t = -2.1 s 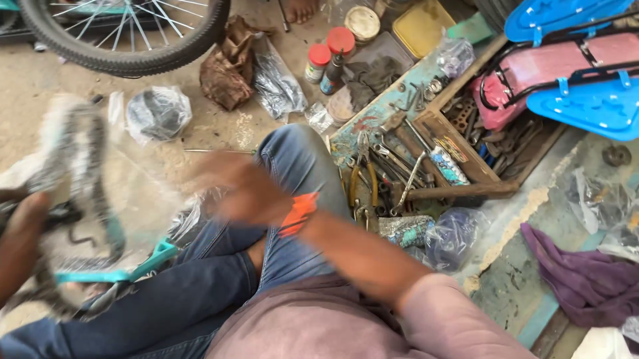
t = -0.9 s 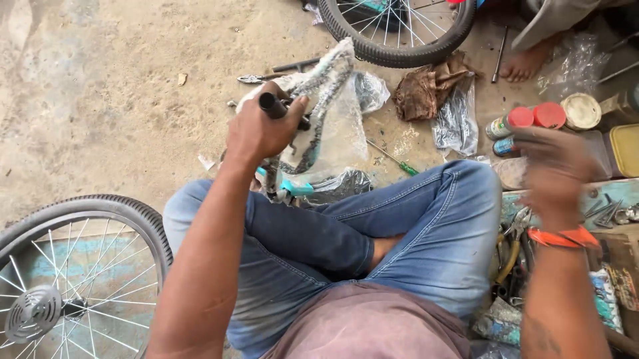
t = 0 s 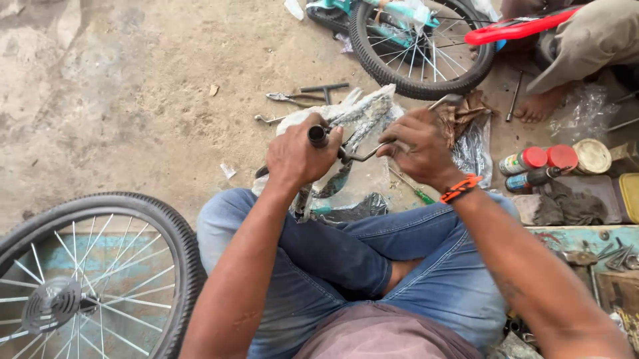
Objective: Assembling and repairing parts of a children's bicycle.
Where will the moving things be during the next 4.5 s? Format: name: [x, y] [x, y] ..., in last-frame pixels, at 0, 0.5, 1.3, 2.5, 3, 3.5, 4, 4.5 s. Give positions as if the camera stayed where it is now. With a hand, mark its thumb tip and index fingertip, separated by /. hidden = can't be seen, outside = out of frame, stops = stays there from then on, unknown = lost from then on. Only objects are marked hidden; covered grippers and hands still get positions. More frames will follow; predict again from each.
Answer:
bubble-wrapped handlebar with black stem: [332, 150] [326, 158] [329, 160] [331, 151] [328, 155] [331, 153] [332, 155] [345, 151]
cranked metal socket wrench: [394, 140] [382, 116] [381, 126] [384, 113] [381, 123] [401, 107] [399, 130] [383, 159]
right hand: [377, 150]/[381, 142] [358, 159]/[364, 154] [366, 149]/[369, 141] [364, 149]/[364, 145] [360, 153]/[361, 149] [363, 153]/[367, 145] [368, 156]/[374, 148] [375, 160]/[381, 153]

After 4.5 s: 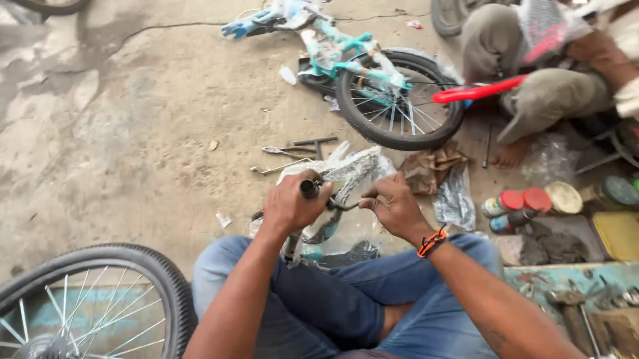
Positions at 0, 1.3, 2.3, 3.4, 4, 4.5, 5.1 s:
bubble-wrapped handlebar with black stem: [332, 194] [320, 229] [339, 199] [338, 210] [338, 212] [342, 210] [340, 207]
cranked metal socket wrench: [367, 200] [526, 239] [392, 172] [383, 194] [379, 205] [387, 192] [390, 192]
left hand: [330, 184]/[317, 181] [332, 199]/[325, 192] [348, 191]/[333, 196] [344, 202]/[332, 206] stops
right hand: [359, 201]/[365, 195] [523, 249]/[519, 241] [369, 211]/[370, 206] [360, 222]/[365, 213] [361, 230]/[359, 225] [366, 227]/[364, 220] [366, 226]/[364, 223]

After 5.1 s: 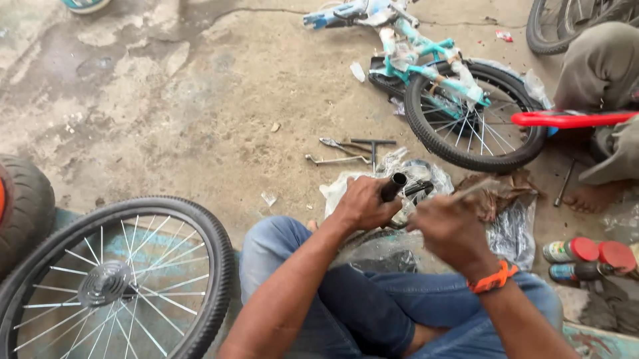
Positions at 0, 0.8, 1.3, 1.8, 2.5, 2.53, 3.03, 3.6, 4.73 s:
bubble-wrapped handlebar with black stem: [391, 204] [392, 207] [402, 201] [400, 204] [391, 211] [391, 213] [395, 201] [385, 205] outside
cranked metal socket wrench: [449, 199] [438, 207] [443, 200] [445, 202] [440, 219] [448, 221] [444, 206] [438, 216] hidden
left hand: [398, 203]/[385, 203] [406, 198]/[394, 193] [410, 206]/[413, 189] [410, 197]/[405, 189] [397, 205]/[381, 202] [398, 205]/[383, 202] [403, 195]/[390, 193] [395, 203]/[374, 208] outside
right hand: [416, 228]/[414, 225] [418, 235]/[420, 231] [410, 234]/[414, 231] [419, 226]/[422, 221] [408, 235]/[417, 226] [411, 236]/[421, 227] [414, 230]/[418, 227] [410, 228]/[415, 226] outside

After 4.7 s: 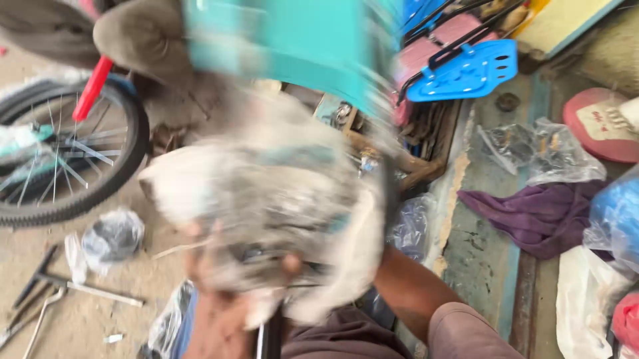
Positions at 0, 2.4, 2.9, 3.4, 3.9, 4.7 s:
bubble-wrapped handlebar with black stem: [280, 214] [405, 137] stops
small bubble-wrapped turquoise part: [370, 254] [370, 254] [370, 254] [401, 236] [432, 218] hidden
right hand: [321, 203]/[324, 174] [426, 217]/[436, 197] [407, 269]/[424, 257] [400, 261]/[387, 244] [412, 188]/[422, 187] [195, 332]/[196, 308]

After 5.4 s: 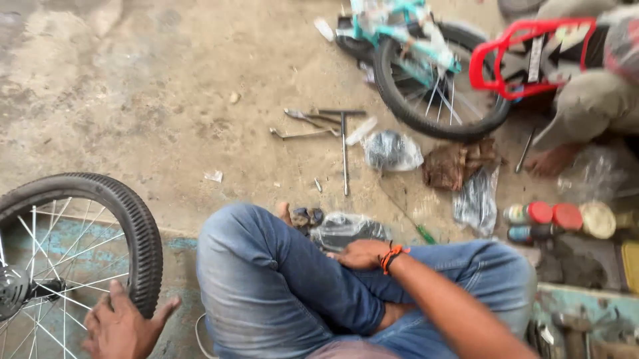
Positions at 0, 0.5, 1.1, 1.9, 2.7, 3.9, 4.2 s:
spoked bicycle wheel with hub disc: [35, 287] [140, 235] stops
clear plastic bag holding training wheels: [349, 231] [342, 234] [358, 188] [361, 184] [358, 183] [372, 200] [380, 199]
black plastic training wheel: hidden hidden hidden hidden hidden [368, 187] [348, 165]
left hand: [174, 297]/[111, 275] [342, 137]/[324, 117] [343, 153]/[326, 146] [340, 162]/[328, 158] [348, 190]/[345, 187] [356, 189]/[360, 168] [331, 171]/[335, 153]
right hand: [330, 252]/[350, 259] [346, 239]/[337, 205] [367, 194]/[376, 184] [361, 206]/[359, 196] [355, 189]/[355, 183] [385, 186]/[381, 187] [397, 185]/[396, 184]

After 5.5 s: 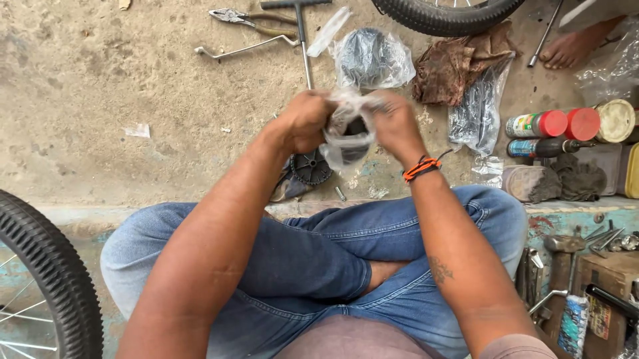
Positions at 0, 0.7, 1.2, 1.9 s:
clear plastic bag holding training wheels: [349, 130] [355, 132] [371, 134] [332, 120]
left hand: [339, 106]/[347, 103] [339, 70]/[338, 96] [371, 109]/[375, 117] [329, 83]/[321, 96]
right hand: [362, 113]/[352, 105] [371, 96]/[345, 94] [389, 93]/[372, 102] [353, 101]/[353, 101]

